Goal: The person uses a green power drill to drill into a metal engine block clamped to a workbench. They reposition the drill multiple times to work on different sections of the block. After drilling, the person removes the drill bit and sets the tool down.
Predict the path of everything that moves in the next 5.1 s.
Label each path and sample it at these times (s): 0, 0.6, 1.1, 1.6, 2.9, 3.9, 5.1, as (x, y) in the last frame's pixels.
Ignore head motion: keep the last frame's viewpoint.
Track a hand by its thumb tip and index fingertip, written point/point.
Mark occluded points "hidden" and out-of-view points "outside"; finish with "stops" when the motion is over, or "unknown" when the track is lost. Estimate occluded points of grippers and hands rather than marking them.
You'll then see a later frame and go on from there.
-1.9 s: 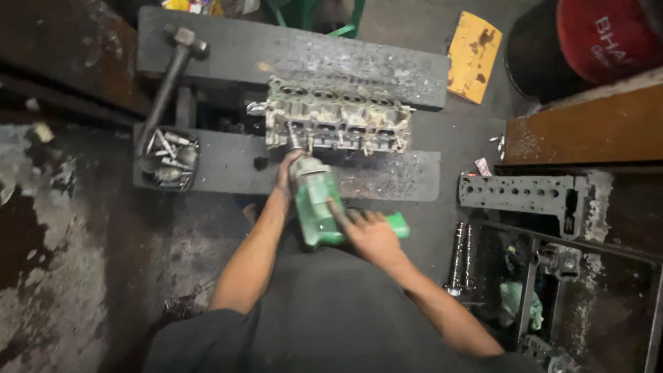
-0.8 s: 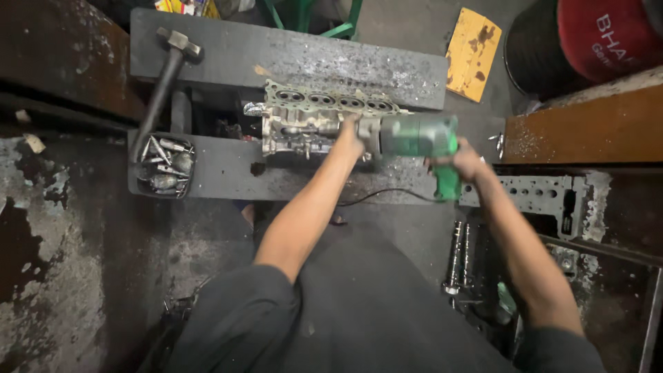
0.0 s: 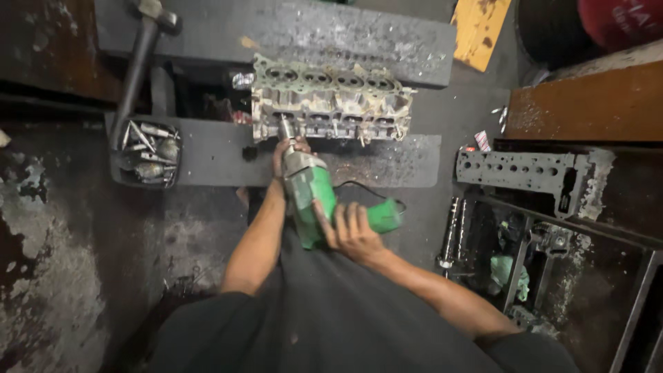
green power drill: (313, 201) (376, 168) (286, 195) (293, 193) (363, 183) (248, 147) (335, 202)
left hand: (285, 142)/(295, 140) (339, 118)/(348, 126) (282, 133)/(298, 136) (294, 133)/(308, 139) (317, 132)/(333, 123) (234, 173)/(250, 163) (324, 136)/(337, 149)
right hand: (337, 223)/(319, 200) (397, 216)/(400, 168) (301, 224)/(281, 191) (306, 233)/(282, 196) (396, 209)/(348, 191) (217, 175)/(205, 146) (337, 252)/(349, 193)

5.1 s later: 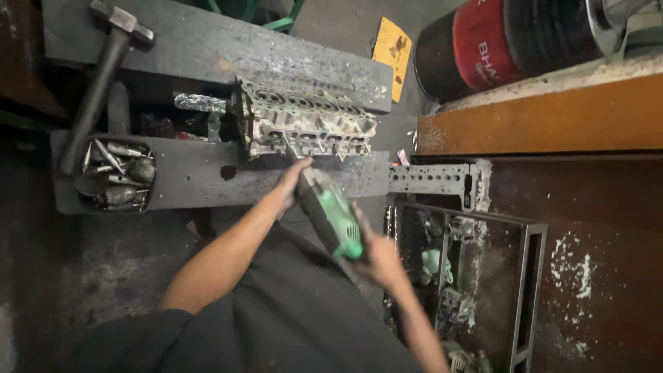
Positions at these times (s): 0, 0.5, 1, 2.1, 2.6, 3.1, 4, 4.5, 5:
green power drill: (331, 214) (352, 227) (332, 214) (378, 163) (377, 138) (324, 206) (315, 248) (324, 254) (312, 244)
left hand: (308, 158)/(319, 169) (325, 172)/(326, 178) (307, 157)/(313, 166) (328, 124)/(339, 130) (316, 115)/(328, 116) (289, 153)/(295, 160) (291, 195)/(290, 199) (298, 199)/(296, 204) (292, 182)/(291, 188)
right hand: (347, 258)/(354, 203) (358, 275)/(370, 251) (343, 261)/(365, 216) (396, 189)/(395, 170) (400, 164)/(396, 150) (362, 225)/(351, 192) (347, 293)/(353, 245) (347, 299)/(359, 254) (336, 274)/(342, 243)

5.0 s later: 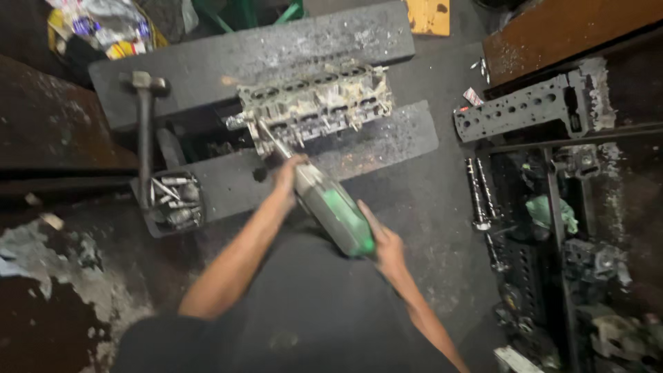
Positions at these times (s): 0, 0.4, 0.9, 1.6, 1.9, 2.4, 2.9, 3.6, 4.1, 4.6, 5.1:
green power drill: (335, 211) (331, 207) (336, 218) (318, 229) (316, 221) (356, 232) (339, 222) (337, 220) (359, 208) (396, 188) (409, 185)
left hand: (303, 155)/(307, 160) (305, 161)/(314, 168) (316, 166)/(321, 171) (298, 177)/(307, 182) (294, 172)/(302, 179) (340, 177)/(340, 183) (327, 170)/(331, 176) (347, 166)/(349, 174) (351, 157)/(346, 162) (376, 140)/(382, 150) (388, 140)/(390, 149)
right hand: (365, 238)/(360, 205) (359, 247)/(358, 199) (352, 260)/(358, 213) (338, 273)/(342, 227) (340, 263)/(342, 216) (368, 281)/(379, 232) (347, 264)/(362, 223) (352, 254)/(366, 219) (369, 246)/(386, 206) (412, 224)/(428, 179) (433, 222)/(444, 174)

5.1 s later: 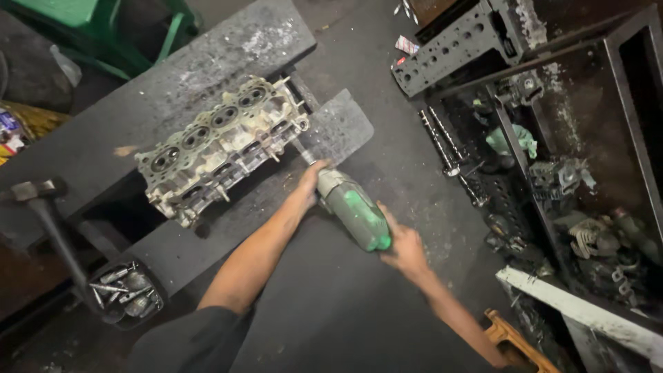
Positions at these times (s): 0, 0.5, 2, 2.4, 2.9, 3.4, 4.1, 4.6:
green power drill: (354, 210) (366, 199) (333, 186) (339, 181) (364, 92) (340, 175) (370, 196) (302, 199)
left hand: (325, 162)/(332, 168) (331, 154)/(344, 164) (295, 148)/(302, 147) (302, 141)/(308, 141) (308, 84)/(329, 81) (296, 137)/(312, 134) (331, 146)/(346, 152) (286, 149)/(307, 148)
right hand: (383, 251)/(380, 201) (383, 236)/(392, 194) (377, 208)/(351, 176) (380, 210)/(358, 173) (415, 117)/(389, 73) (387, 184)/(336, 150) (398, 240)/(393, 186) (330, 219)/(304, 191)

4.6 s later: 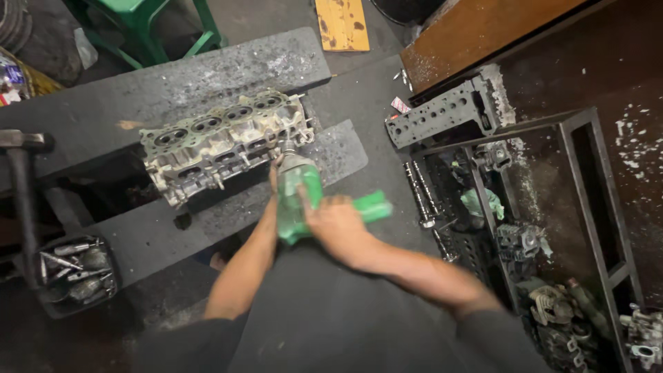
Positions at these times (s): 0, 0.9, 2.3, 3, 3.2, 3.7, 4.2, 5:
green power drill: (298, 199) (223, 167) (368, 204) (304, 210) (307, 205) (335, 202) (321, 196) (340, 209)
left hand: (289, 154)/(308, 157) (205, 165)/(232, 155) (334, 160)/(354, 171) (275, 169)/(286, 166) (274, 165)/(285, 161) (295, 164)/(312, 168) (281, 159)/(293, 162) (293, 169)/(309, 174)
right hand: (324, 217)/(305, 186) (202, 185)/(197, 158) (376, 242)/(391, 211) (336, 234)/(315, 197) (338, 227)/(309, 194) (363, 246)/(356, 188) (360, 226)/(340, 178) (388, 242)/(358, 188)

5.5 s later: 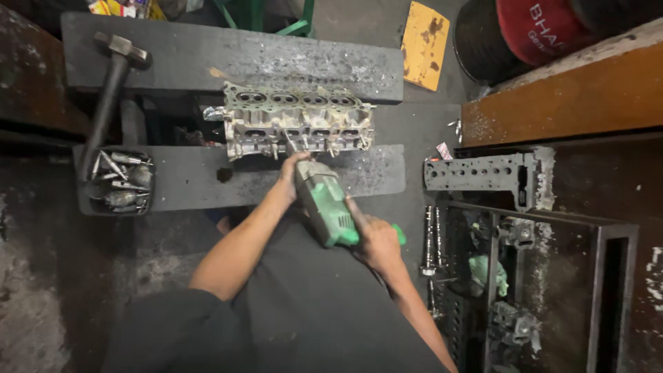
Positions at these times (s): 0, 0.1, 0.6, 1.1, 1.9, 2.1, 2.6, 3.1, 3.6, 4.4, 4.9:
green power drill: (326, 204) (333, 199) (396, 154) (375, 153) (344, 221) (352, 229) (259, 194) (211, 171) (306, 206) (338, 224) (290, 204)
left hand: (308, 151)/(314, 156) (312, 146)/(319, 154) (347, 122)/(360, 124) (328, 122)/(347, 128) (328, 165)/(339, 175) (338, 167)/(347, 175) (270, 156)/(285, 165) (233, 162)/(252, 173) (301, 143)/(309, 155) (317, 163)/(333, 173) (280, 144)/(291, 153)
right hand: (353, 249)/(350, 200) (356, 240)/(359, 193) (414, 183)/(415, 157) (416, 179)/(407, 136) (352, 272)/(370, 224) (351, 279)/(382, 234) (269, 230)/(267, 188) (173, 198)/(164, 162) (333, 255)/(314, 189) (333, 283)/(369, 231) (313, 252)/(314, 201)

